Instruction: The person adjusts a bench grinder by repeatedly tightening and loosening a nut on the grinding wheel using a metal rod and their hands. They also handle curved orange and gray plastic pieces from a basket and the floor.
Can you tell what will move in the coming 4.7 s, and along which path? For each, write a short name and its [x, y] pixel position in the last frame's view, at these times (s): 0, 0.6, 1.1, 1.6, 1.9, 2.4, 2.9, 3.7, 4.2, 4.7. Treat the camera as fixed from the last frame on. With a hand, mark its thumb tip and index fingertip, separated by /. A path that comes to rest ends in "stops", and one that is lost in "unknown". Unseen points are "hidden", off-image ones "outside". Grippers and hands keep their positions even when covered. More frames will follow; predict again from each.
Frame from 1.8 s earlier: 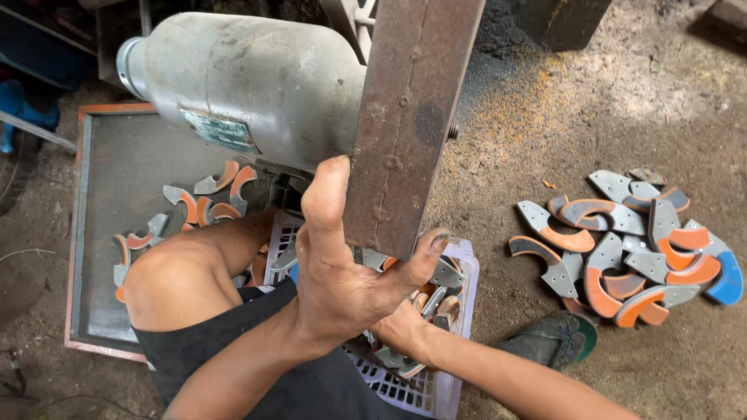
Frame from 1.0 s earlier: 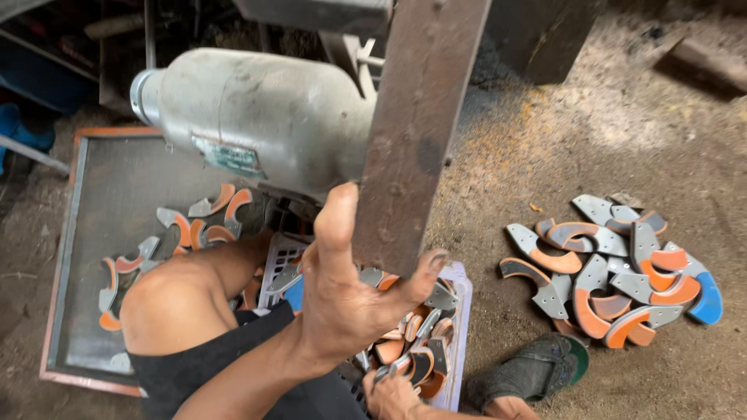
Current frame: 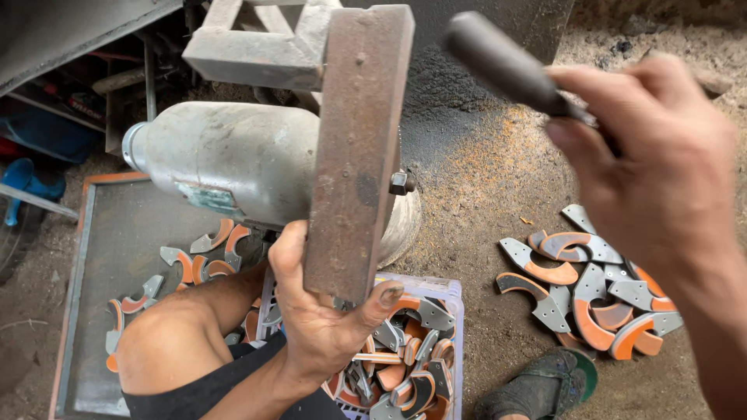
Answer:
rod-like metal tool with dark handle: [558, 103] [455, 79] [422, 88] [421, 95] [504, 122] [427, 357] stops
thin circular saw blade: hidden hidden hidden hidden hidden [393, 159] [402, 148] stops
left hand: [393, 298]/[315, 225] [395, 296]/[316, 226] [393, 297]/[316, 227] [392, 297]/[314, 228] [396, 297]/[320, 229] [391, 294]/[316, 230] [402, 289]/[320, 211] [400, 292]/[320, 214] stops
right hand: [548, 132]/[550, 83] [453, 112]/[447, 72] [441, 115]/[433, 82] [439, 126]/[432, 92] [515, 157]/[513, 149] [405, 235]/[412, 228] [397, 181]/[406, 180] [390, 192]/[401, 171] [391, 190]/[399, 172] [394, 186]/[405, 176]

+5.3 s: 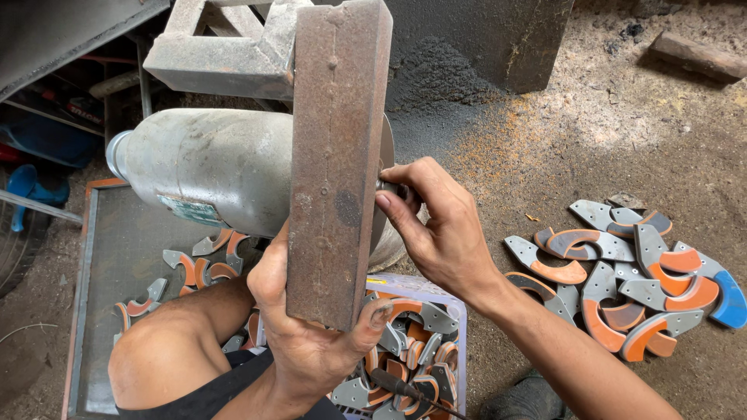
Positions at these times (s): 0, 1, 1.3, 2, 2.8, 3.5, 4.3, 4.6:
rod-like metal tool with dark handle: [413, 392] [413, 392] [413, 392] [413, 392] [427, 286] [450, 101] [409, 109] [422, 109]
thin circular saw blade: [388, 147] [387, 149] [389, 149] [388, 155] [385, 163] [382, 171] stops
right hand: [378, 197]/[386, 178] [380, 191]/[397, 170] [382, 208]/[384, 183] [378, 197]/[395, 173] [435, 396]/[418, 373] [436, 120]/[421, 67] [428, 129]/[403, 89] [427, 116]/[397, 77]

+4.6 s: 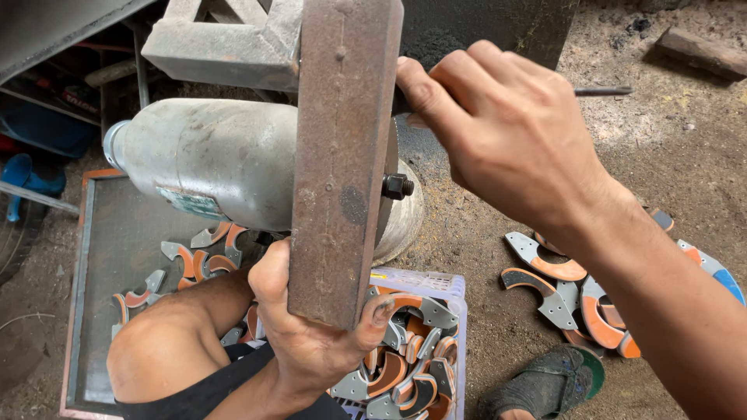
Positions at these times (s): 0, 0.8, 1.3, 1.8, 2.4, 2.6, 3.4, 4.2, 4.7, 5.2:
rod-like metal tool with dark handle: [444, 99] [450, 109] [430, 362] [418, 366] [389, 374] stops
thin circular saw blade: [390, 163] [390, 163] [391, 161] [393, 159] [396, 148] [397, 145] [393, 160] stops
left hand: [388, 311]/[301, 249] [387, 310]/[302, 246] [395, 316]/[312, 250] [389, 318]/[307, 248] [400, 312]/[306, 235] [395, 313]/[303, 240] [402, 311]/[314, 239] [401, 315]/[309, 242] stops
right hand: [438, 110]/[409, 69] [421, 109]/[404, 58] [459, 370]/[436, 345] [405, 180]/[404, 177] [387, 194]/[394, 177] [389, 201]/[392, 181] [390, 188]/[407, 175] [391, 203]/[397, 180] [385, 204]/[387, 177] [386, 190]/[403, 172]

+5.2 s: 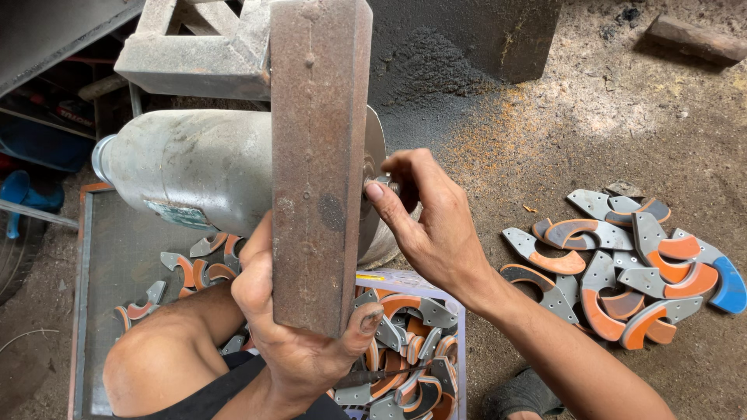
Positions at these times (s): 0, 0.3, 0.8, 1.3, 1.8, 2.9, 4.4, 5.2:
rod-like metal tool with dark handle: [378, 376] [378, 376] [378, 376] [378, 376] hidden [572, 130] [452, 116] [428, 388]
left hand: [379, 318]/[286, 250] [375, 315]/[282, 245] [373, 316]/[282, 249] [374, 295]/[286, 236] [355, 277]/[338, 255] [347, 280]/[322, 242] [344, 270]/[323, 235] [355, 286]/[335, 260]
right hand: [368, 191]/[385, 172] [365, 194]/[380, 178] [368, 197]/[386, 166] [399, 397]/[404, 373] [421, 369]/[410, 347] [574, 137]/[563, 101] [484, 116]/[454, 97] [423, 399]/[439, 386]

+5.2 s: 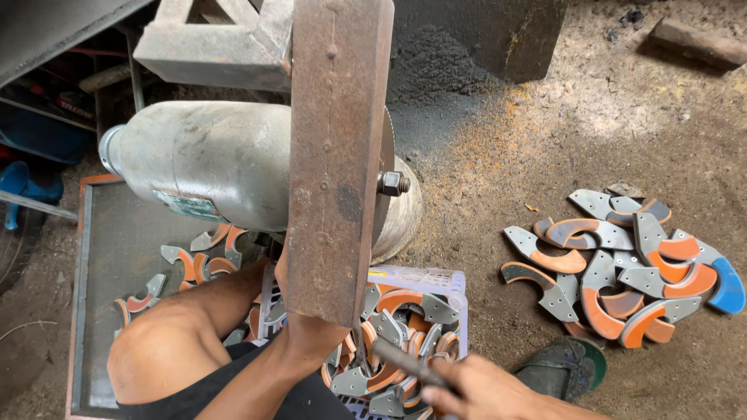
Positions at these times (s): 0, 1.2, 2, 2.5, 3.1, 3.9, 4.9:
left hand: [366, 275]/[348, 248] [383, 335]/[293, 224] [380, 332]/[300, 220] [381, 331]/[296, 216] [388, 322]/[293, 234] [384, 321]/[297, 230] [384, 325]/[292, 224]
right hand: [429, 389]/[445, 377] [374, 191]/[391, 163] [379, 194]/[390, 171] [382, 182]/[394, 177] [375, 190]/[390, 171] [378, 203]/[389, 161] [380, 188]/[395, 169]

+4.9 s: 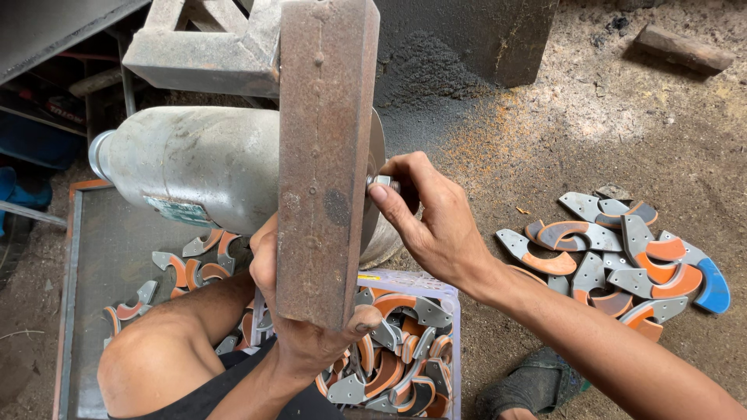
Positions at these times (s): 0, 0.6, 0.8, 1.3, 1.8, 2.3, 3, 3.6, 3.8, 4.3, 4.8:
rod-like metal tool with dark handle: hidden hidden hidden hidden hidden hidden [502, 92] [494, 55] [459, 74] [489, 50] [544, 92]
left hand: [377, 327]/[286, 227] [382, 321]/[307, 229] [380, 322]/[300, 227] [393, 310]/[331, 237] [397, 328]/[296, 227] [385, 333]/[302, 212] [346, 276]/[350, 250] [342, 268]/[336, 235] [342, 267]/[333, 231] [344, 265]/[332, 231] [346, 269]/[324, 231]
right hand: [373, 191]/[388, 173] [398, 235]/[418, 226] [396, 396]/[387, 379] [408, 389]/[406, 374] [383, 389]/[373, 371] [367, 419]/[365, 403] [489, 104]/[494, 66] [462, 62]/[473, 19] [438, 97]/[440, 63] [469, 70]/[466, 35] [493, 96]/[525, 106]

